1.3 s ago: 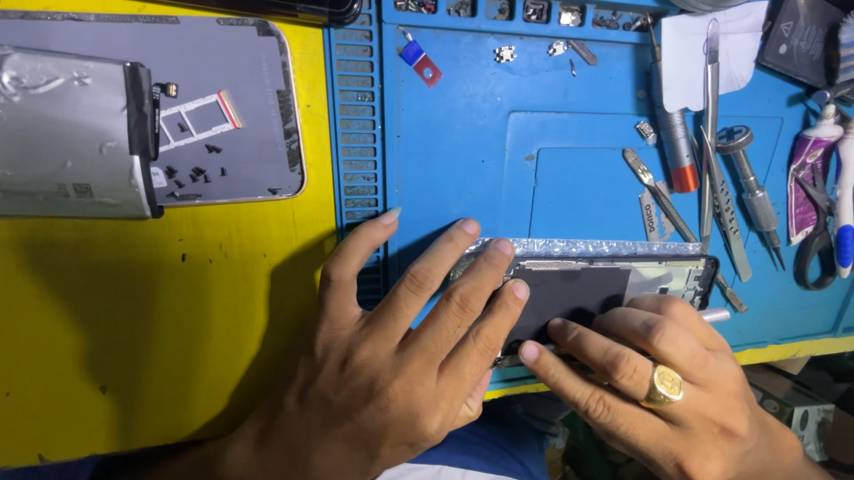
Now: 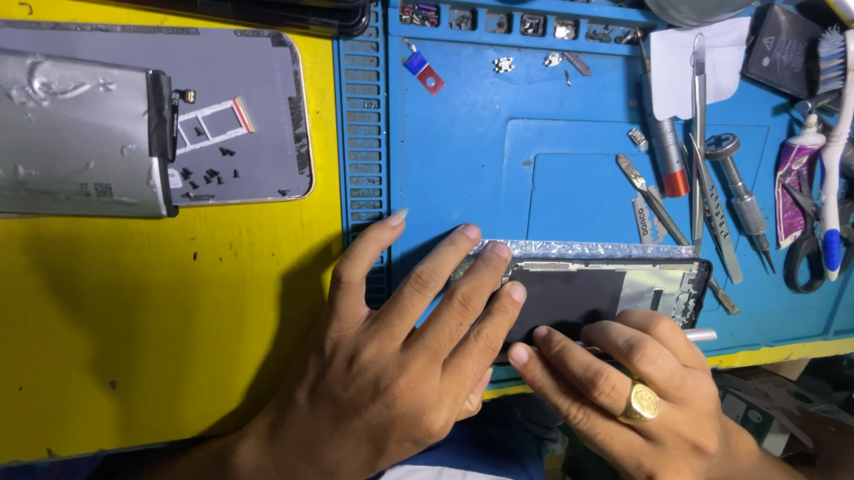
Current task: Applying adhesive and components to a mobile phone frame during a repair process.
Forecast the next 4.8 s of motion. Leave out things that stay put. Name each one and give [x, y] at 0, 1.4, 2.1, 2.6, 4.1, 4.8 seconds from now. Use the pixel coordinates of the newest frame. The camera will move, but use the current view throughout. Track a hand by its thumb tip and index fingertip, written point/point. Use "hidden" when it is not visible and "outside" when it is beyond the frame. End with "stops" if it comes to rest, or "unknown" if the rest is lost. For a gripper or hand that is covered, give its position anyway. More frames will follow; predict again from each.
right hand: [553, 374]/[519, 346] [545, 364]/[517, 352] [563, 366]/[531, 369] [543, 356]/[522, 367] [558, 389]/[520, 348] [533, 377]/[522, 343]

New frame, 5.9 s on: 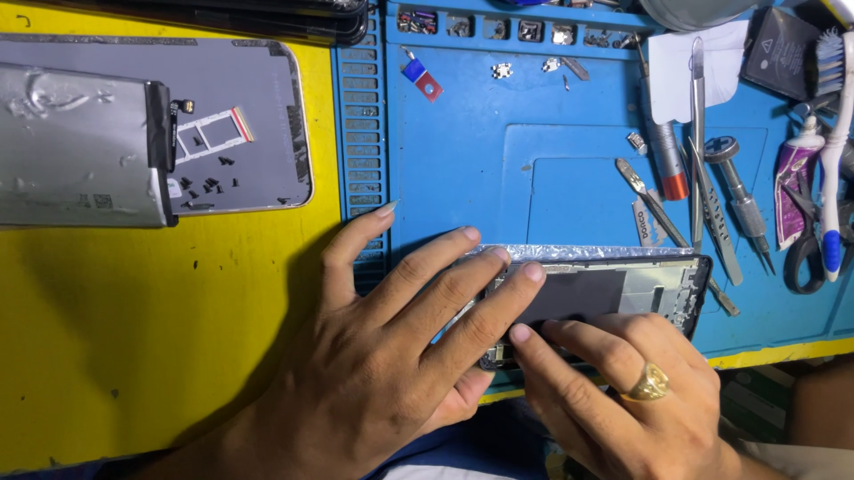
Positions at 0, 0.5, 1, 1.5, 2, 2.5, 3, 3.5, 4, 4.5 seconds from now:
black phone frame: [592, 305] [595, 302] [590, 297] [589, 298] [590, 300] [590, 299] [590, 298] [606, 303] [623, 307] [622, 308]
slim silver craft knife: [603, 347] [605, 352] [600, 344] [598, 344] [599, 344] [599, 342] [599, 340] [621, 338] stops
bubble wrap sheet: [582, 253] [565, 254] [552, 254] stops
left hand: [483, 327]/[533, 271] [475, 345]/[524, 288] [485, 386]/[503, 277] [485, 378]/[503, 273] [486, 381]/[504, 273] [487, 383]/[501, 276] [487, 385]/[502, 279] [482, 347]/[532, 324] [508, 345]/[511, 346] [502, 337]/[498, 346]
right hand: [529, 364]/[520, 333] [546, 402]/[522, 344] [532, 364]/[521, 338] [528, 362]/[519, 338] [530, 364]/[519, 338] [530, 364]/[519, 337] [530, 362]/[519, 338] [561, 349]/[555, 320] stops

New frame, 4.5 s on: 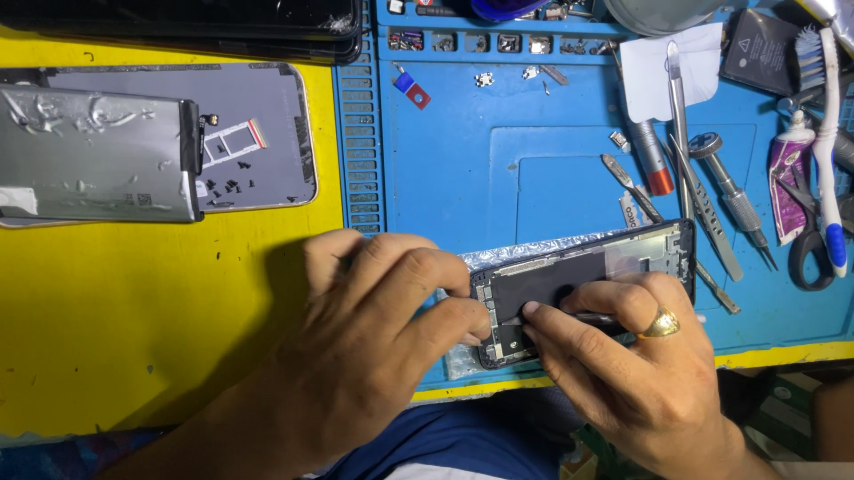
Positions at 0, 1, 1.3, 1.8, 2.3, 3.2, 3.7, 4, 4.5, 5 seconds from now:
black phone frame: [582, 288] [569, 280] stops
slim silver craft knife: [598, 320] [580, 282] [581, 281] [584, 285] [577, 279] [571, 279] [572, 278] [573, 278] [567, 298] [570, 310]
left hand: [473, 316]/[470, 325] [488, 375]/[464, 264] [489, 366]/[464, 261] [488, 373]/[465, 264] [485, 376]/[464, 265] [484, 379]/[463, 264] [486, 382]/[462, 267] [485, 387]/[462, 265] [487, 381]/[462, 264] [492, 366]/[465, 262]
right hand: [538, 329]/[534, 302] [502, 305]/[498, 282] [503, 306]/[495, 282] [499, 302]/[496, 280] [494, 294]/[491, 275] [497, 284]/[494, 268] [495, 285]/[492, 267] [501, 288]/[495, 267] [496, 303]/[493, 280] [490, 311]/[493, 287]

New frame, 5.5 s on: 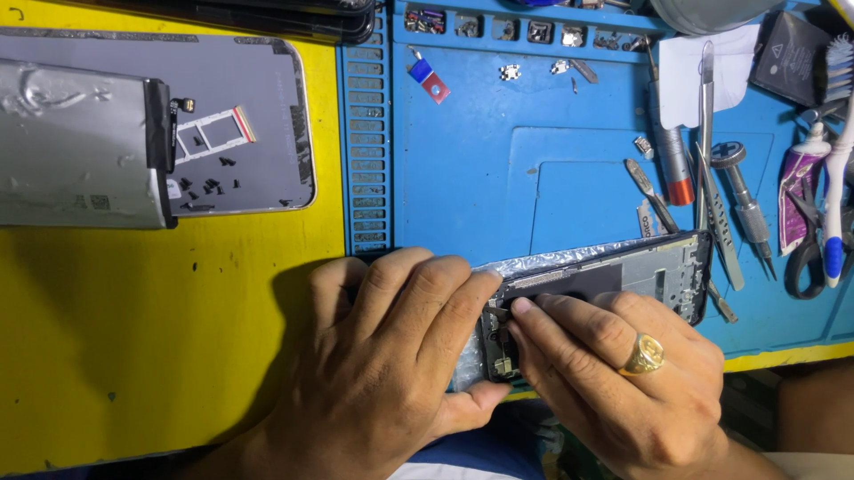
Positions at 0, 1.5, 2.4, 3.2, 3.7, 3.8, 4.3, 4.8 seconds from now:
black phone frame: [592, 296] [596, 300] [620, 315] [637, 338] [652, 367] [645, 366] [603, 315] [590, 303]
slim silver craft knife: [606, 333] [608, 342] [672, 373] outside hidden hidden [641, 342] [609, 310]
left hand: [500, 386]/[485, 280] [506, 380]/[488, 280] [513, 413]/[508, 291] [617, 373]/[638, 281] [591, 434]/[618, 319] [544, 448]/[577, 318] [500, 414]/[488, 292] [487, 394]/[471, 285]
right hand: [517, 329]/[517, 304] [515, 345]/[520, 319] [577, 357]/[587, 339] outside outside outside [575, 369]/[550, 333] [526, 336]/[521, 311]

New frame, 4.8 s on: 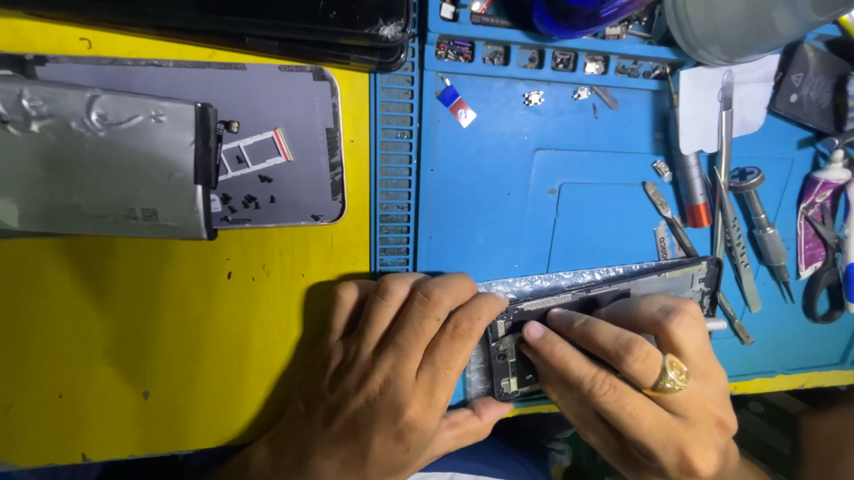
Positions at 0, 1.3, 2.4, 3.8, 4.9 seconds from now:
slim silver craft knife: [622, 328] [613, 329] [627, 331] [614, 343] [613, 347]
right hand: [540, 350]/[536, 326] [523, 346]/[523, 324] [529, 337]/[527, 315] [519, 342]/[521, 319] [520, 339]/[523, 322]

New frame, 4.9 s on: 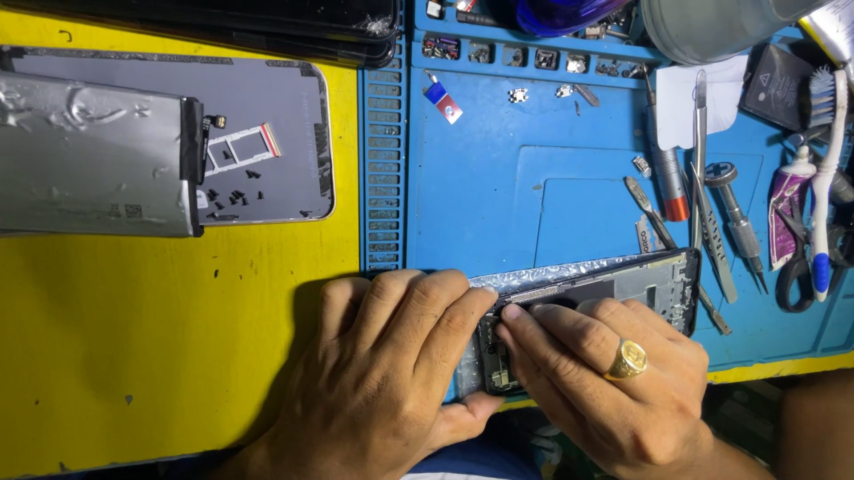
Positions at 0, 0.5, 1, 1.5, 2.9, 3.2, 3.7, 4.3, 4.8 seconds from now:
black phone frame: [588, 309] [589, 309] [588, 308] [588, 309] [589, 312] [592, 318] [652, 369] [645, 381] [642, 381]
slim silver craft knife: [598, 335] [595, 340] [600, 341] [599, 341] [605, 354] [623, 354] [681, 400] [712, 428] outside
bubble wrap sheet: [536, 275] [536, 275] [536, 275] [536, 275] [536, 275] [536, 275] [536, 275] [536, 275] [580, 370]
left hand: [500, 387]/[481, 295] [502, 387]/[482, 294] [501, 395]/[483, 294] [500, 397]/[482, 295] [494, 405]/[483, 293] [495, 432]/[486, 298] [507, 331]/[481, 368] [500, 337]/[503, 336] [579, 359]/[573, 283]
right hand: [508, 331]/[511, 313] [500, 344]/[506, 326] [513, 345]/[513, 320] [512, 346]/[512, 326] [509, 346]/[517, 321] [549, 345]/[555, 325] [596, 383]/[605, 366] [610, 410]/[627, 401] outside

